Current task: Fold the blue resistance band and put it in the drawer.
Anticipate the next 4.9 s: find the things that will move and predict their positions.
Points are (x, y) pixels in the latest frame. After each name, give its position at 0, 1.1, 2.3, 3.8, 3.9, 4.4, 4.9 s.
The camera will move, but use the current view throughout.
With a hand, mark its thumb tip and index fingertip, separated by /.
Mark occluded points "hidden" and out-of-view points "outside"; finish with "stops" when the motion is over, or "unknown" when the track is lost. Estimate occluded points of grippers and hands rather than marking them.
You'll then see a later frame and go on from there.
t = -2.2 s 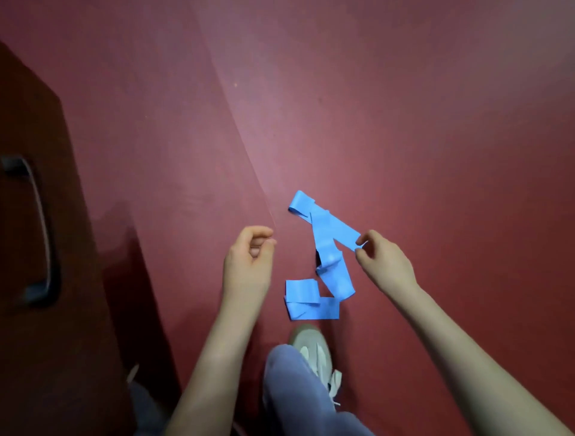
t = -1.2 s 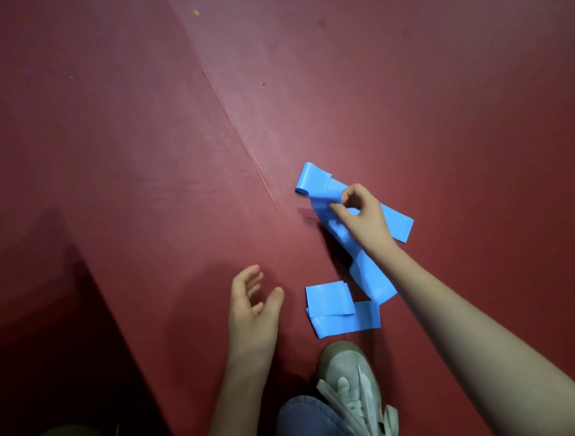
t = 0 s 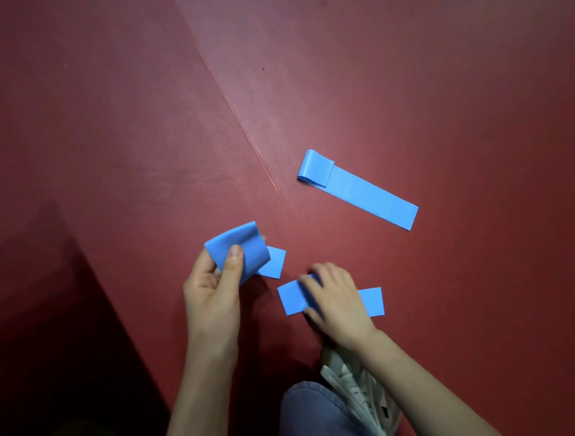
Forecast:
blue resistance band: (247, 252) (246, 243) (252, 237) (200, 187) (213, 196) (255, 213) (250, 218)
blue resistance band: (316, 298) (264, 283) (256, 284) (234, 240) (247, 257) (259, 263) (257, 265)
left hand: (238, 243)/(247, 236) (239, 250)/(253, 247) (244, 241)/(256, 246) (192, 213)/(216, 190) (207, 217)/(228, 201) (248, 224)/(265, 221) (249, 231)/(266, 231)
right hand: (308, 315)/(305, 279) (278, 257)/(264, 257) (264, 257)/(246, 253) (271, 278)/(271, 271) (275, 290)/(276, 285) (324, 169)/(327, 157) (326, 172)/(326, 174)

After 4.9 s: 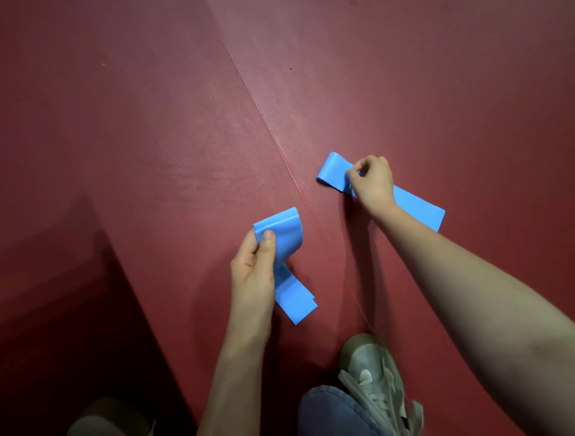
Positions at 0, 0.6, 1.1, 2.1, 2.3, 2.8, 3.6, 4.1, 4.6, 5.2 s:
blue resistance band: (277, 218) (269, 226) (266, 217) (259, 210) (259, 212) (244, 189) hidden hidden hidden hidden
blue resistance band: (394, 199) (391, 199) (327, 206) (249, 267) (247, 273) (255, 246) hidden hidden hidden hidden
left hand: (276, 230)/(293, 231) (266, 238)/(284, 237) (265, 231)/(277, 236) (277, 224)/(286, 221) (269, 226)/(280, 224) (245, 210)/(269, 206) unknown
right hand: (351, 174)/(350, 175) (345, 178)/(350, 174) (345, 220)/(318, 204) (274, 224)/(293, 179) (272, 228)/(289, 173) (298, 254)/(276, 225) (325, 277)/(301, 253) unknown

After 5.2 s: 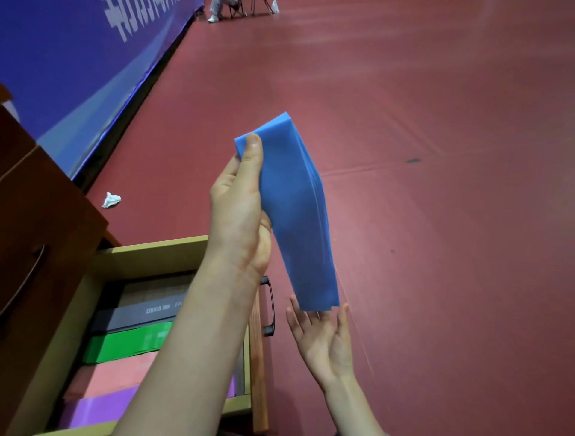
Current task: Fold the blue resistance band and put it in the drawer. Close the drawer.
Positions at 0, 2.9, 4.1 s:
blue resistance band: (299, 214) (175, 285) (112, 298)
wooden drawer: (157, 337) (157, 337) (132, 340)
left hand: (257, 133)/(277, 137) (108, 289)/(99, 291) (196, 305)/(197, 280)
right hand: (341, 301)/(311, 286) (219, 266)/(226, 266) (212, 342)/(192, 337)

